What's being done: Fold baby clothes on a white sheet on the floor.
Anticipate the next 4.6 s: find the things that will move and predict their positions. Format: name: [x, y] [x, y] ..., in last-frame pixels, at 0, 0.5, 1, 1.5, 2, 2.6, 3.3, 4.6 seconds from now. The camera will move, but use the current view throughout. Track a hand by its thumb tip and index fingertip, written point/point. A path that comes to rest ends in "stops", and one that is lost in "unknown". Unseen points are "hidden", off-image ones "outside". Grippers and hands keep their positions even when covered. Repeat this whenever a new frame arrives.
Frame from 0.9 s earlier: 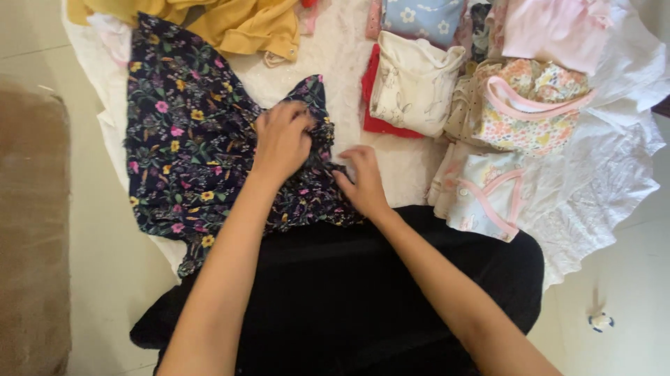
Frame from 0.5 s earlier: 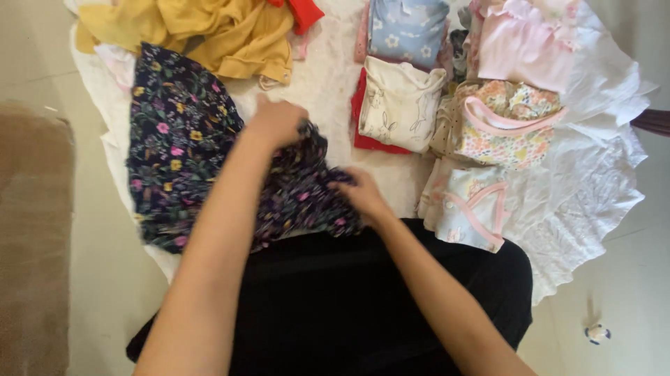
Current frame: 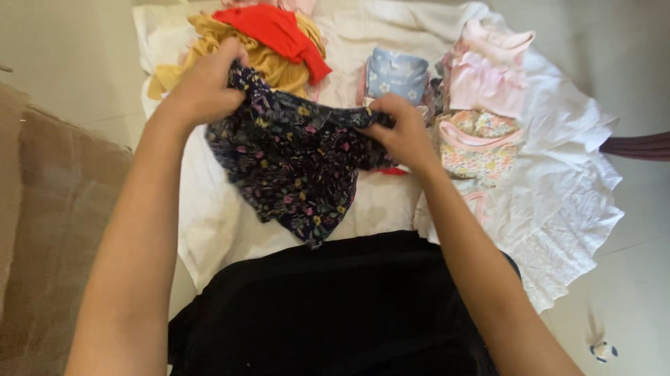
dark floral baby dress: [301, 157] [310, 124] [320, 192] [324, 210] [327, 213] [324, 212] [327, 213] [336, 211]
left hand: [238, 93]/[241, 66] [233, 66]/[217, 36] [279, 148]/[278, 117] [287, 146]/[283, 131] [307, 163]/[305, 149] [294, 152]/[280, 136] [305, 153]/[302, 146] [309, 143]/[288, 128]
right hand: [366, 124]/[372, 116] [375, 95]/[371, 74] [353, 119]/[340, 107] [345, 124]/[339, 124] [325, 142]/[319, 134] [324, 150]/[320, 145] [323, 150]/[318, 143] [340, 151]/[330, 157]

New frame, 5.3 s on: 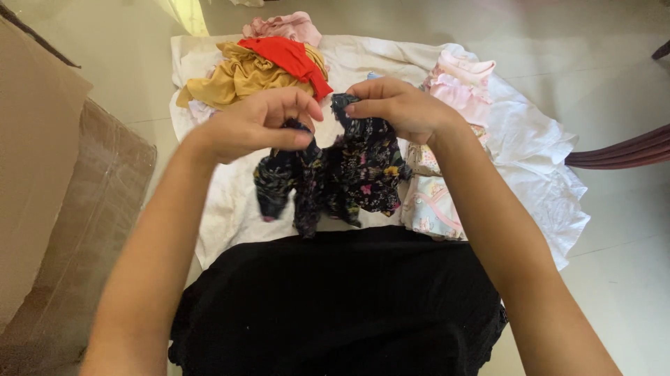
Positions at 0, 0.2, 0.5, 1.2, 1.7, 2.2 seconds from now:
dark floral baby dress: [335, 172] [330, 175] [325, 159] [305, 137] [313, 236] [322, 239]
left hand: [308, 132]/[316, 117] [269, 152]/[288, 127] [261, 115]/[264, 114] [247, 121]/[238, 103] [291, 163]/[281, 138] [293, 178]/[281, 163]
right hand: [351, 111]/[340, 108] [353, 125]/[349, 126] [358, 122]/[356, 114] [373, 107]/[380, 85] [333, 155]/[335, 153] [326, 182]/[329, 175]

